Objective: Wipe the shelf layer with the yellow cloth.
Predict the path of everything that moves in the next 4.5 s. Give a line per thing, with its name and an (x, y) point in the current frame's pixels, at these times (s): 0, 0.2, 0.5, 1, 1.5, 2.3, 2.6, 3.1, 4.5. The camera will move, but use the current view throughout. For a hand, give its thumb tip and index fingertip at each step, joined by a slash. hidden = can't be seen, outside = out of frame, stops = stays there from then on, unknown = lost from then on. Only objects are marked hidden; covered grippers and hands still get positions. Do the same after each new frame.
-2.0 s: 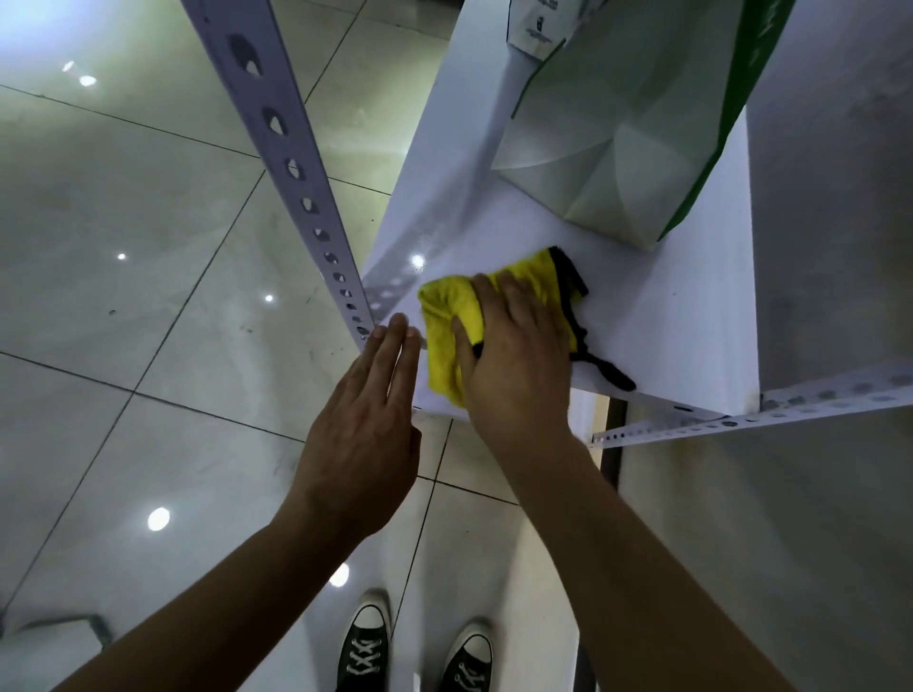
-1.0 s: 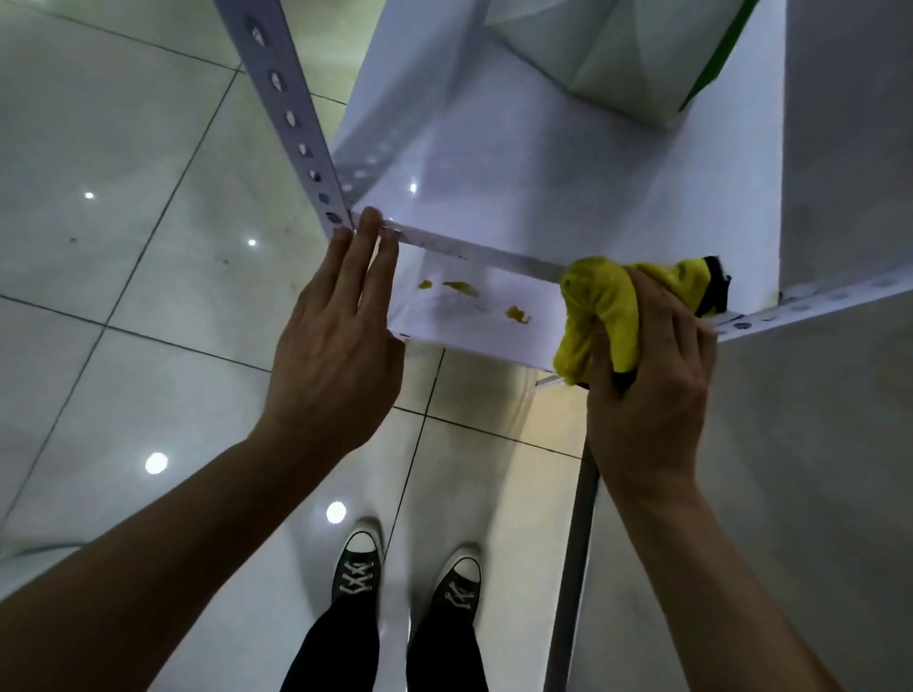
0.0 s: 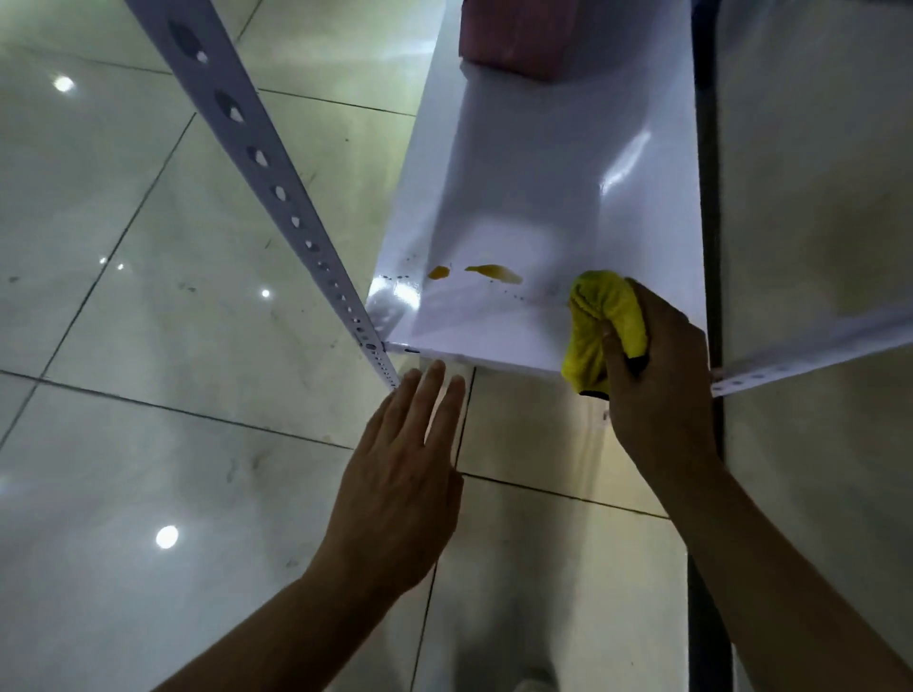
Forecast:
yellow cloth with black trim: (602, 328) (593, 332) (547, 286) (412, 278) (490, 233) (436, 236) (445, 235) (628, 147) (547, 319)
left hand: (442, 485)/(449, 389) (447, 431)/(451, 353) (441, 413)/(452, 356) (435, 407)/(448, 379) (429, 408)/(444, 364) (458, 403)/(443, 326) (449, 407)/(442, 342) (443, 410)/(440, 330) (449, 392)/(446, 340)
right hand: (603, 327)/(615, 287) (555, 349)/(589, 304) (504, 292)/(537, 247) (381, 296)/(385, 253) (464, 258)/(484, 211) (413, 256)/(418, 212) (425, 242)/(429, 200) (602, 146)/(633, 129) (523, 310)/(549, 262)

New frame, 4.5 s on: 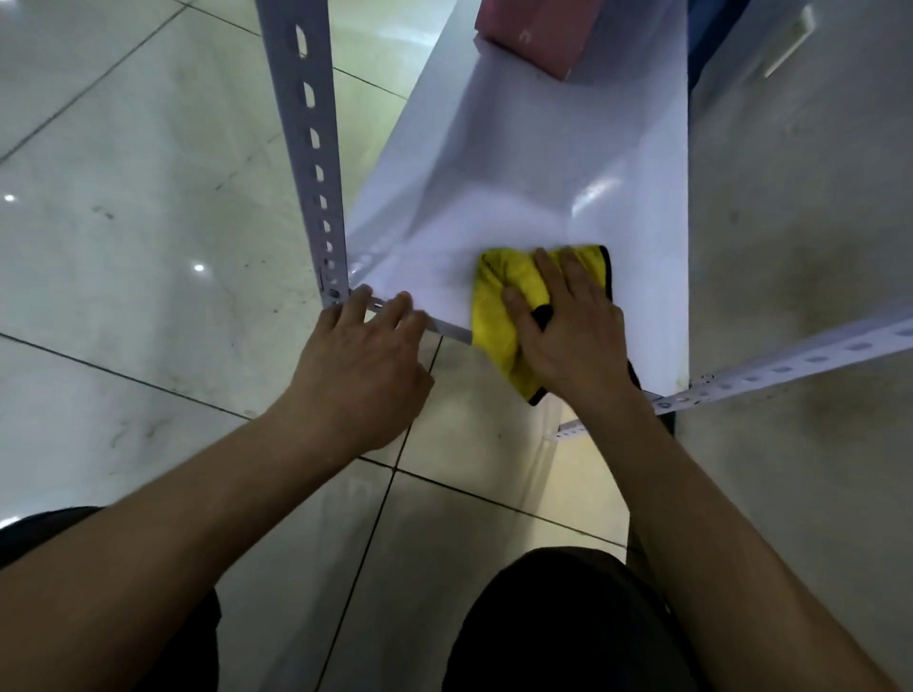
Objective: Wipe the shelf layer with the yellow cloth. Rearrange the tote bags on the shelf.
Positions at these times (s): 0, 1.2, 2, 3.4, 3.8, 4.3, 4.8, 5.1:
yellow cloth with black trim: (535, 302) (561, 295) hidden hidden hidden hidden hidden hidden
left hand: (421, 358)/(426, 301) (515, 281)/(494, 286) unknown
right hand: (513, 286)/(544, 243) (586, 296)/(596, 305) unknown

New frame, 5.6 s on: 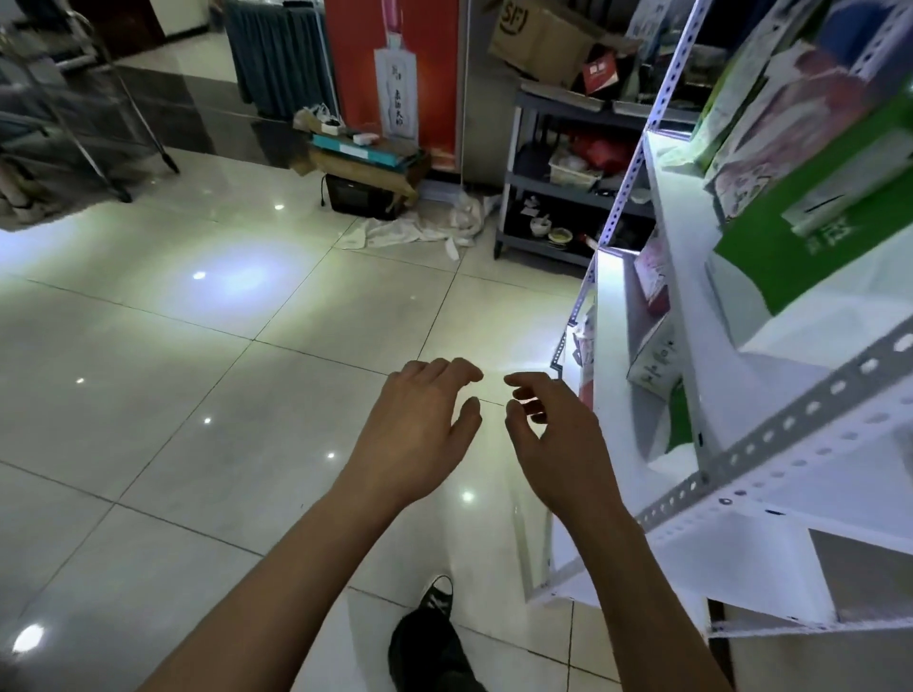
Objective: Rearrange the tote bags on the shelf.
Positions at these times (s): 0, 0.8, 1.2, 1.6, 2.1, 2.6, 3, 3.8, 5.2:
left hand: (470, 389)/(475, 367) (453, 152)/(463, 145) (514, 99)/(527, 97) (599, 53)/(611, 52) outside outside outside outside outside
right hand: (509, 397)/(503, 371) (485, 168)/(487, 154) (545, 127)/(550, 117) (629, 79)/(637, 69) outside outside outside outside outside

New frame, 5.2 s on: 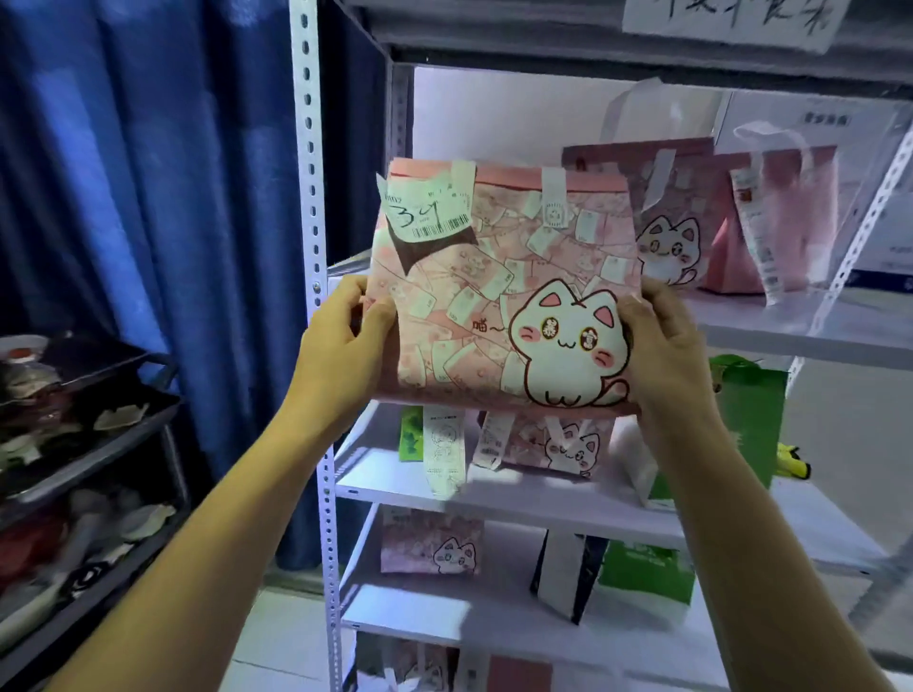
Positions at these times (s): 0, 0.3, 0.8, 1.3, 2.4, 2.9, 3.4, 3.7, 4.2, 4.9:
pink cat tote bag with square numbered label: (506, 288) (564, 459) (644, 540) (673, 513) (726, 526) (664, 487) (588, 445) (566, 426) (550, 420) (550, 420)
pink cat tote bag with long receipt: (545, 439) (545, 439) (545, 439) (549, 413) (545, 449) (436, 502) (397, 564) (462, 565) (524, 550) (590, 386)
left hand: (386, 307)/(400, 311) (465, 477)/(479, 470) (540, 536)/(553, 526) (517, 406)/(512, 394) (498, 435)/(504, 441) (374, 503)/(380, 515) (330, 545)/(345, 545) (391, 535)/(408, 536) (450, 505)/(466, 507) (491, 362)/(502, 353)
right hand: (628, 310)/(610, 302) (684, 487)/(671, 482) (763, 571)/(742, 564) (771, 539)/(752, 538) (836, 550)/(814, 544) (771, 506)/(748, 504) (655, 454)/(646, 453) (628, 439)/(619, 432) (650, 468)/(635, 469) (713, 383)/(698, 388)

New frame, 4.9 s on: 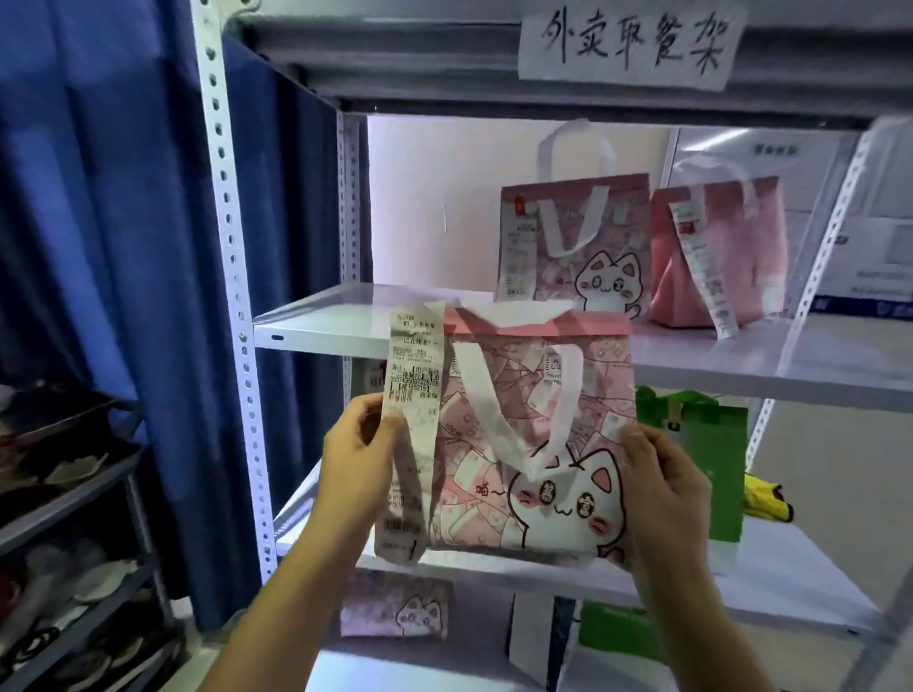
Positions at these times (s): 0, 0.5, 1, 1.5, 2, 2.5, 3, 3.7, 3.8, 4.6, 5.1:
pink cat tote bag with long receipt: (514, 432) (441, 265) (409, 207) (414, 243) (406, 237) stops
pink cat tote bag with red-tagged receipt: (573, 250) (573, 250) (573, 250) (573, 250) (573, 250) (573, 250) (573, 250) (577, 253) (575, 252) (580, 254) (602, 253)
plain pink tote bag with receipt: (720, 254) (720, 254) (720, 254) (720, 254) (720, 254) (720, 254) (720, 254) (711, 257) (708, 257) (748, 261) (831, 261)
left hand: (395, 412)/(405, 403) (327, 321)/(321, 287) (304, 253)/(309, 227) (316, 272)/(324, 267) (324, 271)/(328, 263) (346, 267)/(343, 240) (475, 281)/(480, 264) (500, 290)/(493, 274) (497, 288)/(489, 276) (506, 277)/(494, 268) (543, 266)/(530, 252)
right hand: (627, 430)/(607, 438) (549, 243)/(524, 267) (510, 195)/(494, 213) (482, 264)/(465, 259) (459, 255)/(457, 255) (505, 283)/(502, 264) (649, 297)/(639, 288) (800, 270)/(791, 272) (797, 267)/(792, 270) (825, 274)/(820, 271) outside

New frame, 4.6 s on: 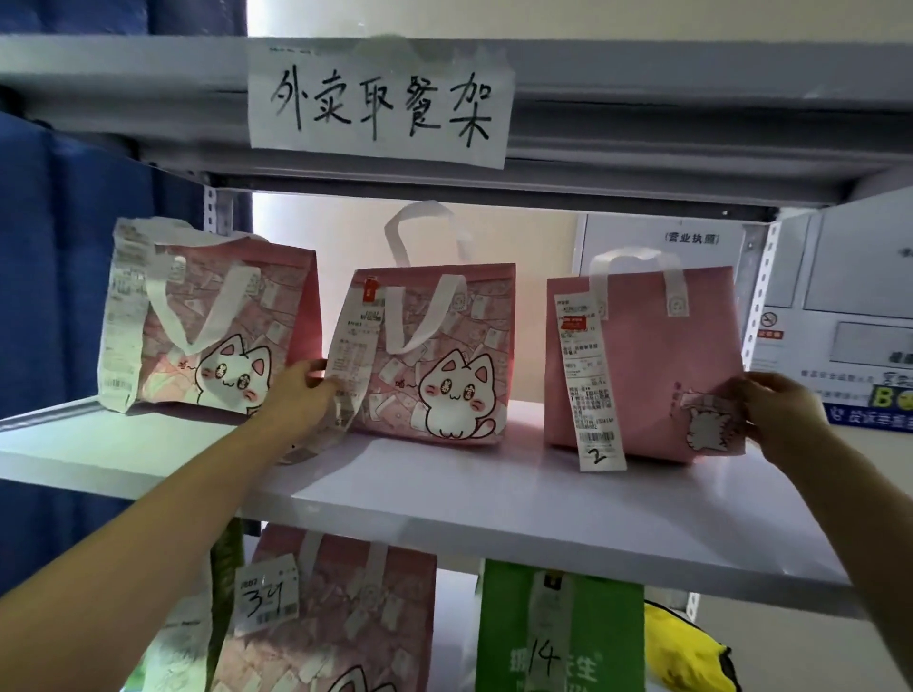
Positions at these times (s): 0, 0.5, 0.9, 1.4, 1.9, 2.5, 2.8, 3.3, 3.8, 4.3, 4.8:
pink cat tote bag with red-tagged receipt: (425, 354) (444, 355) (504, 357) (616, 375) (665, 382) (665, 382) (665, 382) (665, 382) (665, 382) (670, 380) (675, 382)
plain pink tote bag with receipt: (645, 365) (718, 377) (774, 385) (834, 396) (769, 387) (557, 399) (427, 377) (424, 354) (421, 349) (432, 345) (432, 345)
left hand: (337, 378)/(333, 365) (381, 366)/(375, 347) (448, 358)/(446, 348) (563, 380)/(562, 370) (539, 376)/(555, 364) (390, 444)/(419, 416) (289, 433)/(286, 406) (339, 404)/(339, 388) (323, 375)/(322, 358) (543, 398)/(562, 378) (546, 425)/(554, 408)
right hand: (731, 387)/(727, 382) (845, 406)/(835, 398) outside outside outside (704, 419)/(688, 421) (548, 397)/(537, 397) (514, 376)/(510, 368) (526, 381)/(516, 371) (763, 381)/(783, 382) (773, 423)/(759, 417)

